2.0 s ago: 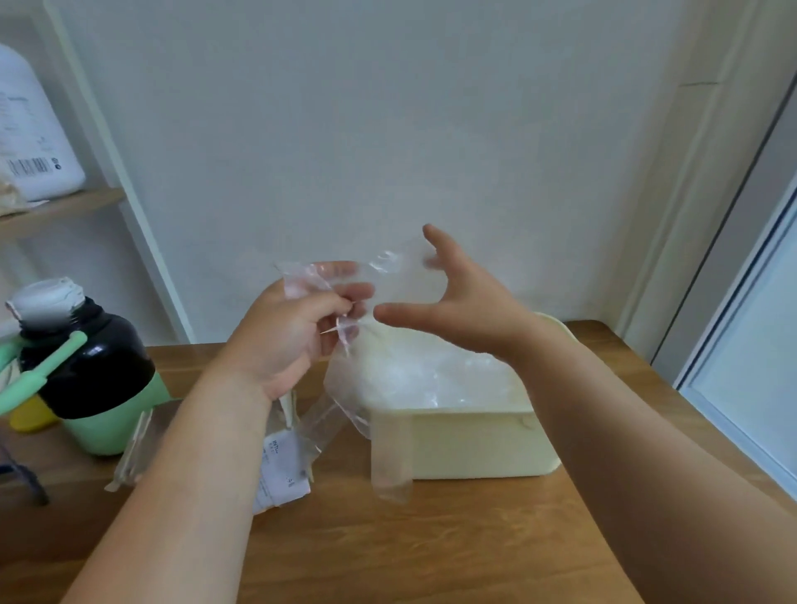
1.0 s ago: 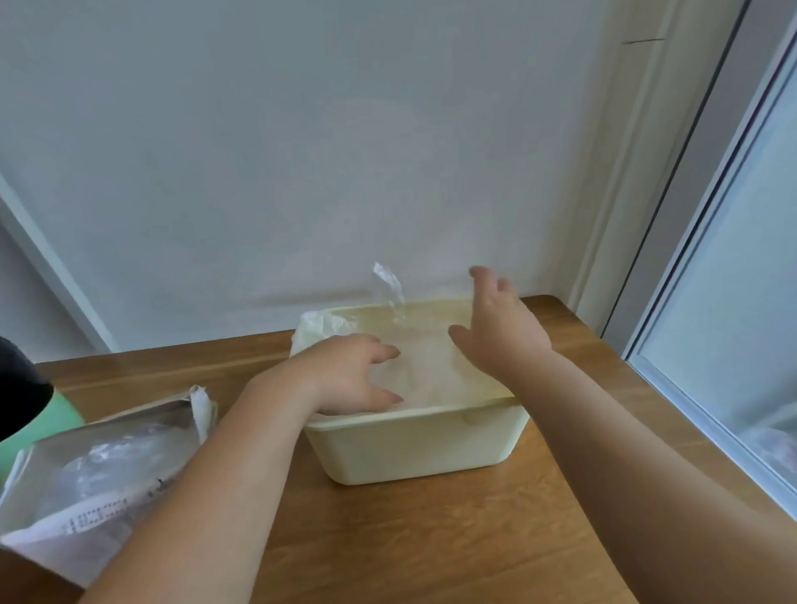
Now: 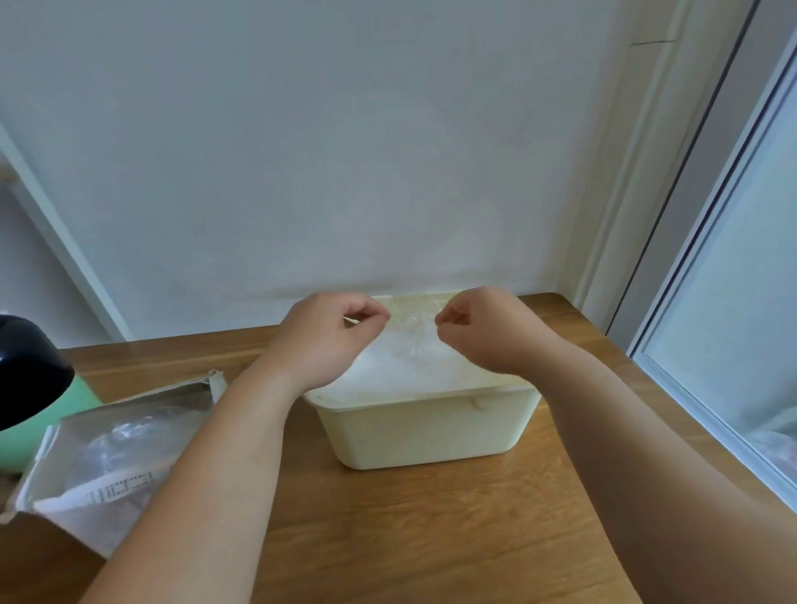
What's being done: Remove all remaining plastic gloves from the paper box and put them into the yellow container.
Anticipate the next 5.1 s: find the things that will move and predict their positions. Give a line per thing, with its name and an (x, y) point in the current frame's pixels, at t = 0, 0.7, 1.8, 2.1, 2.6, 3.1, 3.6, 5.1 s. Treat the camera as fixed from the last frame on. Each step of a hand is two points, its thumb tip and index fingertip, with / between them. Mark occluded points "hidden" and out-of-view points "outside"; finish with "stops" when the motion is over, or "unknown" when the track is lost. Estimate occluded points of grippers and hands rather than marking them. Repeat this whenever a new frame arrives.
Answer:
left hand: (385, 312)/(396, 317) (157, 430)/(171, 440) (129, 386)/(136, 379) (117, 391)/(104, 376) (141, 392)/(150, 390) (126, 380)/(139, 386) (85, 369)/(103, 374) (85, 363)/(99, 347)
right hand: (444, 325)/(440, 333) (205, 411)/(181, 382) (159, 407)/(151, 410) (155, 394)/(173, 400) (147, 401)/(154, 403) (131, 399)/(147, 369) (127, 419)/(150, 407) (195, 389)/(157, 371)

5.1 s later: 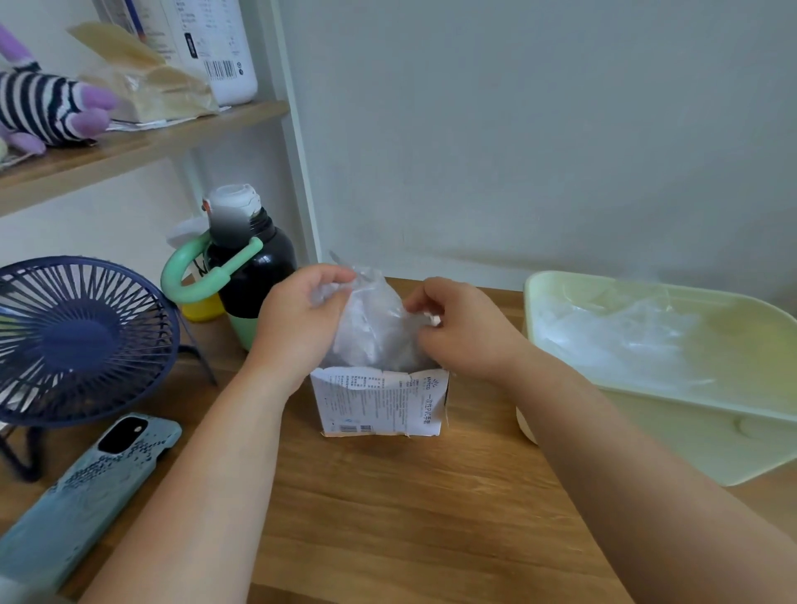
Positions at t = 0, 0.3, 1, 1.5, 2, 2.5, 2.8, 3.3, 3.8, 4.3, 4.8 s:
clear plastic glove: (371, 318) (360, 326) (359, 305) (396, 296) (428, 261) (578, 254) (681, 285) (652, 286) (639, 341) (629, 342) hidden
left hand: (349, 279)/(360, 268) (355, 293)/(347, 264) (374, 304)/(358, 255) (399, 304)/(365, 321) (392, 310)/(359, 326) (557, 282)/(529, 202) (672, 257)/(668, 257) (583, 254)/(558, 246) (640, 386)/(627, 344) (629, 385)/(614, 380) (511, 263)/(526, 261)
right hand: (424, 325)/(398, 300) (397, 339)/(389, 340) (355, 296)/(371, 288) (402, 274)/(407, 246) (503, 180)/(521, 229) (685, 137)/(689, 224) outside/(735, 173) (759, 301)/(782, 288) (707, 343)/(665, 292) (664, 393)/(650, 336) (541, 275)/(522, 263)

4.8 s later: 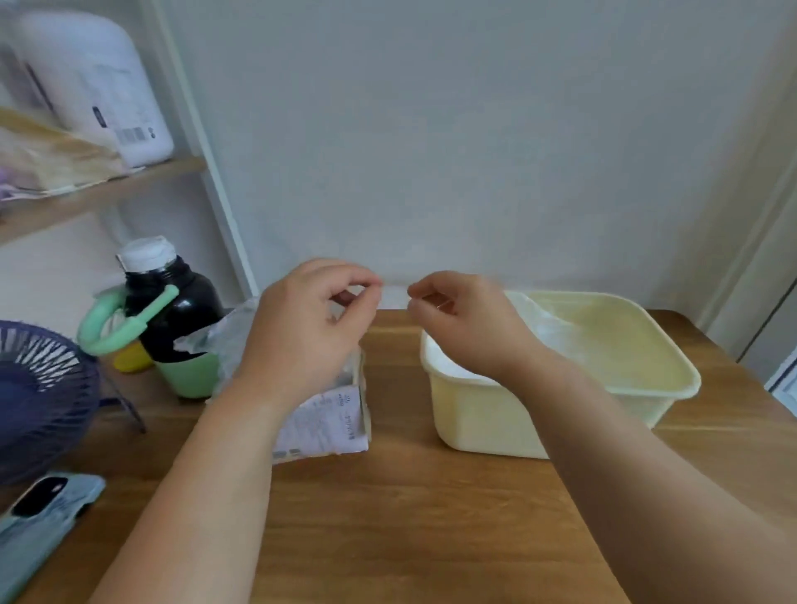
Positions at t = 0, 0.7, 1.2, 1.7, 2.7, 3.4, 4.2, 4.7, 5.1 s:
clear plastic glove: hidden (237, 302) (411, 293) (536, 338) (506, 316) (549, 332) (505, 349) (516, 344) (522, 350)
left hand: (381, 287)/(393, 283) (212, 238)/(230, 236) (369, 210)/(458, 269) (529, 288)/(529, 277) (469, 237)/(475, 234) (538, 280)/(519, 283) (499, 324)/(490, 291) (477, 375)/(491, 380) (502, 323)/(510, 326)
right hand: (417, 294)/(406, 285) (312, 361)/(300, 339) (420, 236)/(415, 262) (571, 315)/(563, 319) (543, 264)/(662, 192) (581, 300)/(597, 315) (545, 392)/(531, 331) (536, 388)/(538, 334) (552, 332)/(560, 326)

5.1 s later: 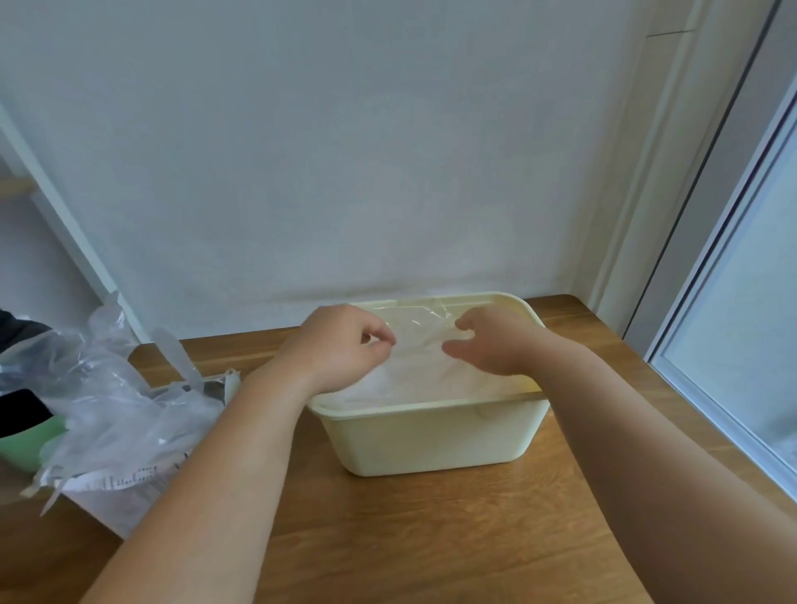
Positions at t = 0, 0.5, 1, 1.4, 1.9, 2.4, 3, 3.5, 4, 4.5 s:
clear plastic glove: hidden hidden outside outside (339, 353) (429, 353) (416, 357) (398, 367) (398, 367) hidden
left hand: (390, 338)/(401, 339) (153, 310)/(168, 294) (11, 330)/(2, 353) (156, 324)/(150, 302) (347, 303)/(353, 301) (445, 383)/(432, 354) (405, 387)/(394, 356) (421, 381)/(402, 325) (360, 322)/(363, 330) (112, 396)/(63, 347)
right hand: (444, 339)/(456, 329) (263, 320)/(255, 320) (132, 385)/(147, 334) (150, 329)/(181, 266) (398, 282)/(404, 269) (471, 323)/(492, 272) (446, 398)/(440, 349) (425, 365)/(421, 317) (390, 322)/(391, 304) (176, 380)/(180, 346)

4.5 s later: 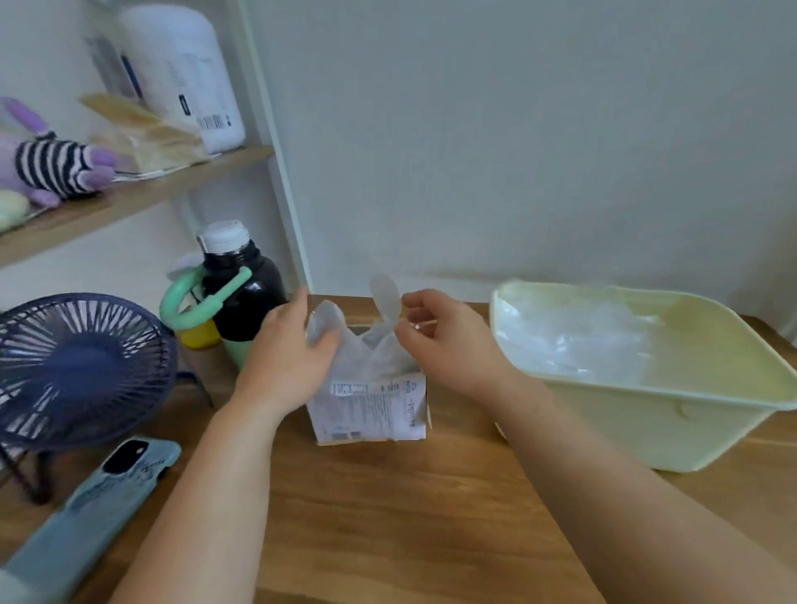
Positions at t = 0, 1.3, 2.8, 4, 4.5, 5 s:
clear plastic glove: hidden (469, 307) (585, 357) (590, 353) (594, 347) (597, 350)
left hand: (339, 322)/(304, 278) (448, 279)/(472, 239) (566, 371)/(562, 355) (585, 304)/(594, 298) (571, 372)/(583, 363) (571, 379)/(581, 350)
right hand: (395, 317)/(392, 291) (518, 271)/(505, 258) (629, 392)/(615, 364) (616, 337)/(608, 323) (626, 357)/(617, 306) (633, 363)/(621, 334)

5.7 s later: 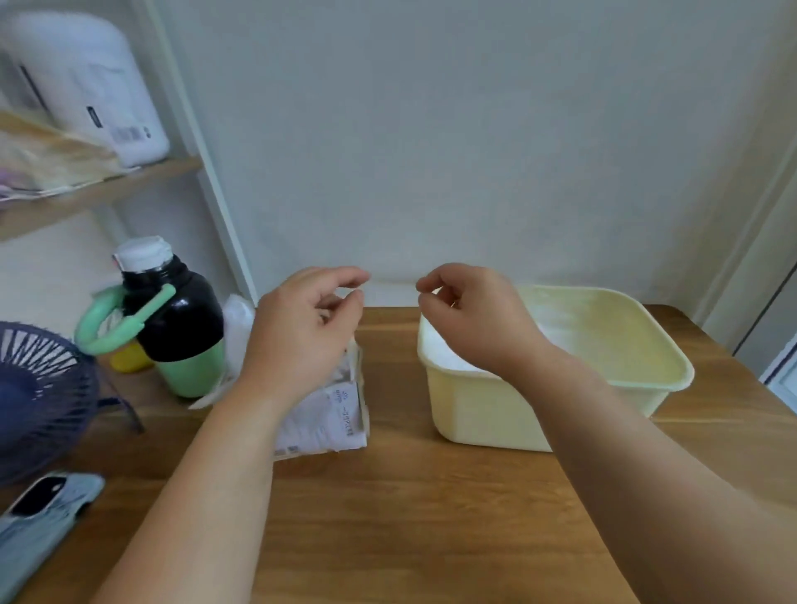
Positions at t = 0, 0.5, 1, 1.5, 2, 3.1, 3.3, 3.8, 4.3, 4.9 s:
clear plastic glove: hidden (272, 342) (273, 333) (264, 343) (272, 343) (248, 336) (244, 329) (232, 343) (311, 307) (491, 344)
left hand: (357, 289)/(374, 269) (259, 332)/(266, 312) (263, 318)/(277, 307) (249, 324)/(244, 318) (259, 340)/(255, 325) (192, 309)/(197, 296) (166, 305)/(180, 293) (172, 302)/(191, 292) (301, 267)/(309, 256) (463, 291)/(472, 276)
right hand: (426, 291)/(410, 287) (292, 351)/(292, 318) (296, 330)/(308, 298) (271, 353)/(285, 337) (262, 353)/(283, 371) (295, 341)/(292, 339) (314, 335)/(297, 333) (287, 356)/(312, 398) (346, 265)/(353, 291) (557, 271)/(567, 263)

